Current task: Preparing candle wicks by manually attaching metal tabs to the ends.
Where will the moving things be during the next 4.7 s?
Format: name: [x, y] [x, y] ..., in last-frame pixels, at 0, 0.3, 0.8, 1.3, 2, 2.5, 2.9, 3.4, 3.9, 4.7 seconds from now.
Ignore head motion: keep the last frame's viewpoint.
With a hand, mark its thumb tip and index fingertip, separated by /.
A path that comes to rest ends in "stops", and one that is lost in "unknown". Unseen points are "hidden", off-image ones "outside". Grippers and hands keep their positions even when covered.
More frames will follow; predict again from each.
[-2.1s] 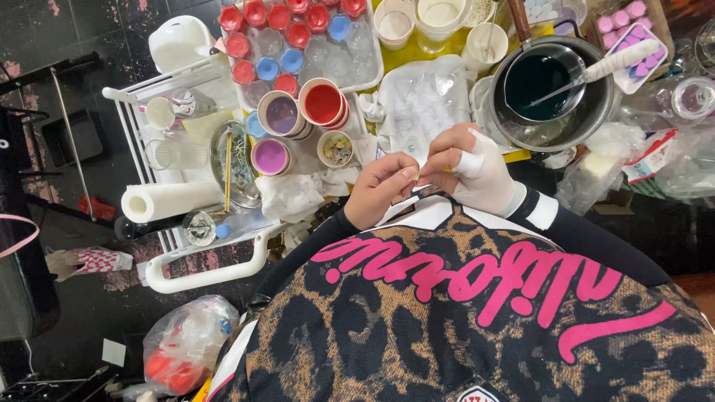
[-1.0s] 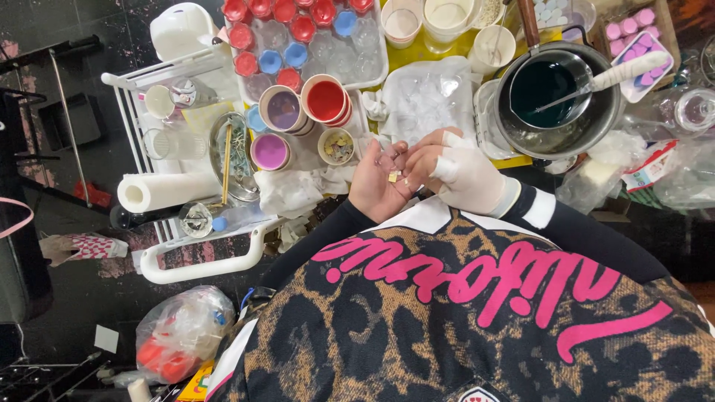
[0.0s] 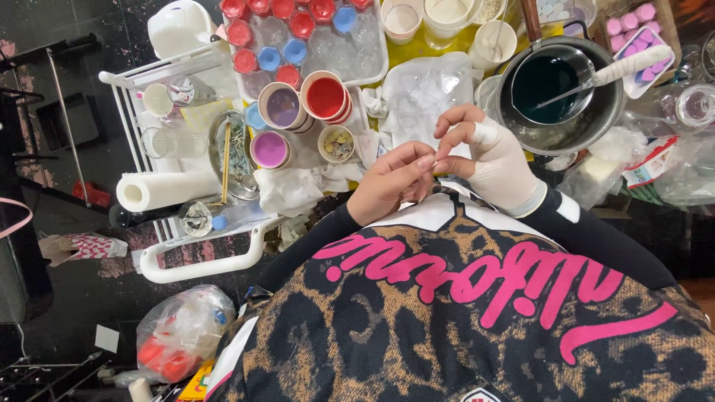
left hand: [424, 158]/[434, 165] [421, 161]/[430, 169] [386, 126]/[427, 162] [378, 128]/[424, 163] [385, 126]/[440, 153] [384, 125]/[438, 155] [373, 124]/[422, 159] [376, 126]/[423, 154] [378, 127]/[424, 157] [381, 129]/[429, 160]
right hand: [435, 171]/[444, 159] [435, 168]/[445, 159] [435, 167]/[440, 155] [431, 167]/[420, 160] [418, 158]/[394, 141] [420, 159]/[407, 152] [431, 166]/[435, 151] [417, 164]/[408, 147] [412, 168]/[404, 149] [417, 161]/[402, 147]

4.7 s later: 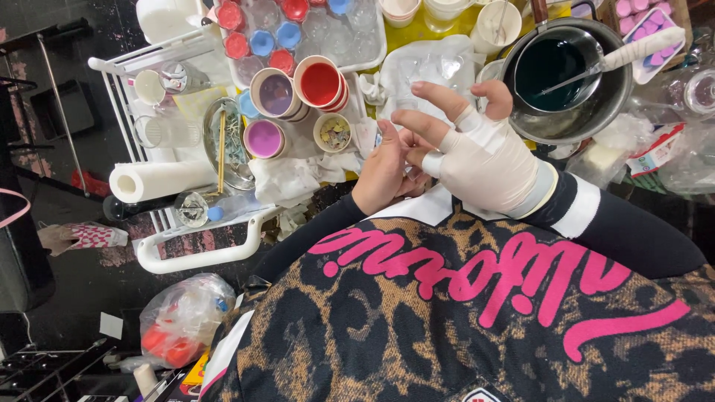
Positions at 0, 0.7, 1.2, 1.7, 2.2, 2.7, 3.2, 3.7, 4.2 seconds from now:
left hand: [380, 119]/[430, 151] [379, 118]/[426, 151] [382, 118]/[426, 150] [385, 119]/[431, 150] [372, 116]/[416, 132] [378, 118]/[413, 138] [387, 113]/[417, 134] stops
right hand: [418, 153]/[402, 138] [423, 154]/[409, 145] [428, 153]/[414, 146] [420, 145]/[395, 131] [420, 179]/[416, 169] [482, 134]/[491, 120] outside outside outside

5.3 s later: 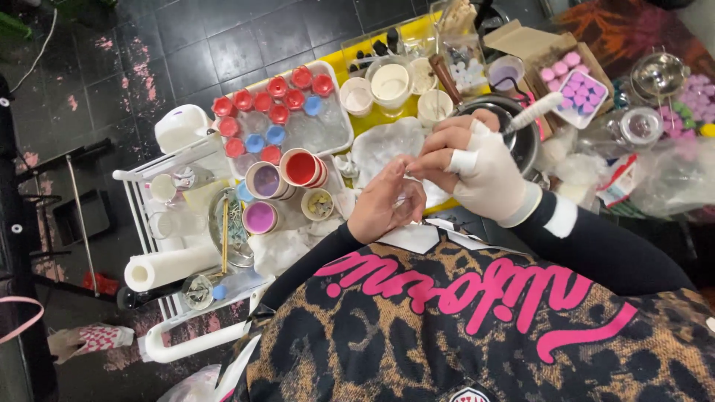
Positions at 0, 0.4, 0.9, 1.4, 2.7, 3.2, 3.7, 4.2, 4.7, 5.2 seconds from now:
small clear plastic candle mold: [402, 198] [406, 209] [401, 207] [396, 201] [396, 200] [391, 198] [384, 198] [384, 196] [386, 196] [429, 183]
small metal wick tab: [406, 171] [409, 184] [411, 180] [396, 202] [394, 200] [390, 198] [384, 200] [386, 199] [386, 196] [420, 183]
left hand: [394, 162]/[422, 174] [398, 178]/[422, 192] [385, 171]/[417, 183] [368, 166]/[409, 188] [368, 169]/[409, 188] [357, 170]/[402, 185] [343, 170]/[391, 179] [342, 171]/[391, 178] [344, 169]/[396, 169] [348, 171]/[382, 174]
right hand: [417, 175]/[415, 168] [418, 196]/[423, 185] [420, 192]/[425, 182] [410, 211]/[410, 202] [407, 213]/[405, 202] [398, 206]/[401, 200] [403, 209]/[413, 196] [394, 206]/[403, 203] [388, 222]/[389, 176] [424, 204]/[422, 166]

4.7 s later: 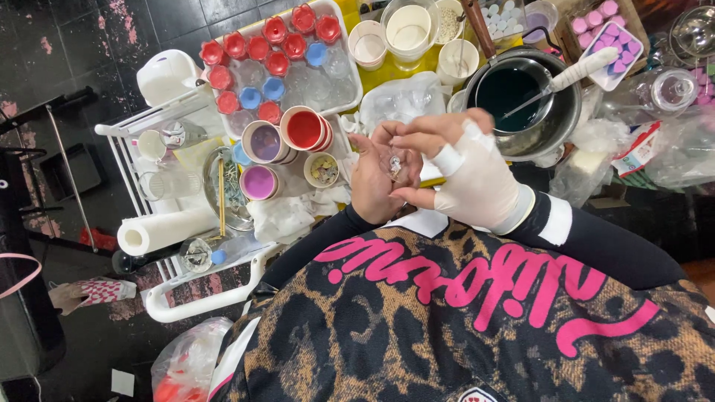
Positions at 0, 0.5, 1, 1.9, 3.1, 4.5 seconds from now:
small clear plastic candle mold: [394, 163] [444, 149] [420, 157] hidden hidden hidden
small metal wick tab: [394, 163] [434, 149] hidden hidden hidden hidden
left hand: [348, 133]/[406, 132] [352, 135]/[389, 137] [325, 142]/[363, 142] [328, 142]/[367, 143] [358, 151]/[390, 166] [272, 192]/[296, 193]
right hand: [398, 193]/[400, 142] [437, 172]/[436, 129] [424, 171]/[410, 153] [418, 164]/[411, 147] [403, 179]/[390, 174] [343, 156]/[342, 153]

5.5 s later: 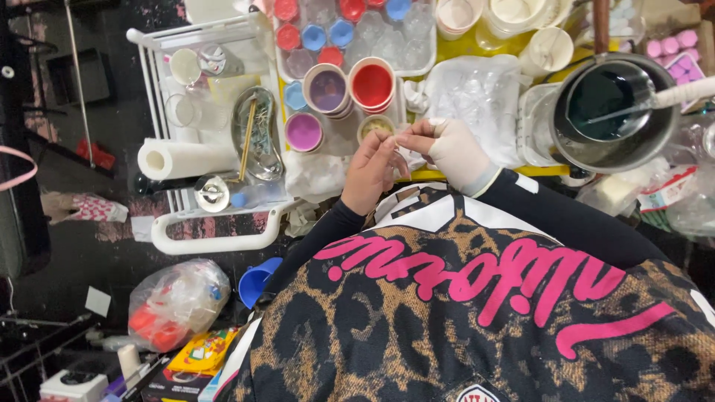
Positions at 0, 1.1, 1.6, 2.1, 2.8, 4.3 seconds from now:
small clear plastic candle mold: [391, 164] hidden hidden [426, 150] [429, 158] [441, 170]
small yellow adhesive dot: [395, 137] [447, 161] [447, 158] [429, 167] [455, 174] hidden
left hand: [387, 140]/[395, 145] [436, 152]/[443, 162] [438, 151]/[442, 159] [415, 128]/[442, 136] [410, 121]/[442, 149] [421, 118]/[459, 158]
right hand: [404, 140]/[401, 143] [455, 173]/[466, 162] [456, 152]/[464, 145] [452, 172]/[453, 173] [461, 176]/[472, 165] [467, 172]/[465, 171]

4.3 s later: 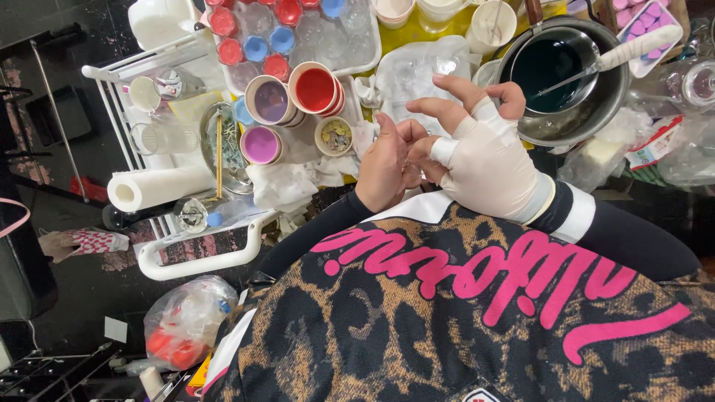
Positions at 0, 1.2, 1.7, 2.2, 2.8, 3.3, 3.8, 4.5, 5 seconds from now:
small clear plastic candle mold: [407, 160] [407, 156] [407, 161] [406, 161] [406, 157] [401, 144] [403, 147] [399, 154] [401, 156]
left hand: [377, 111]/[423, 145] [369, 118]/[423, 138] [372, 118]/[422, 144] [373, 118]/[422, 144] [371, 118]/[417, 144] [374, 116]/[413, 130] [381, 121]/[413, 134] [382, 124]/[412, 141] [380, 126]/[410, 144]
right hand: [427, 159]/[423, 159] [420, 163]/[420, 154] [419, 167]/[416, 160] [420, 168]/[416, 162] [421, 165]/[421, 163] [418, 177]/[418, 168] [459, 156]/[465, 146] outside outside

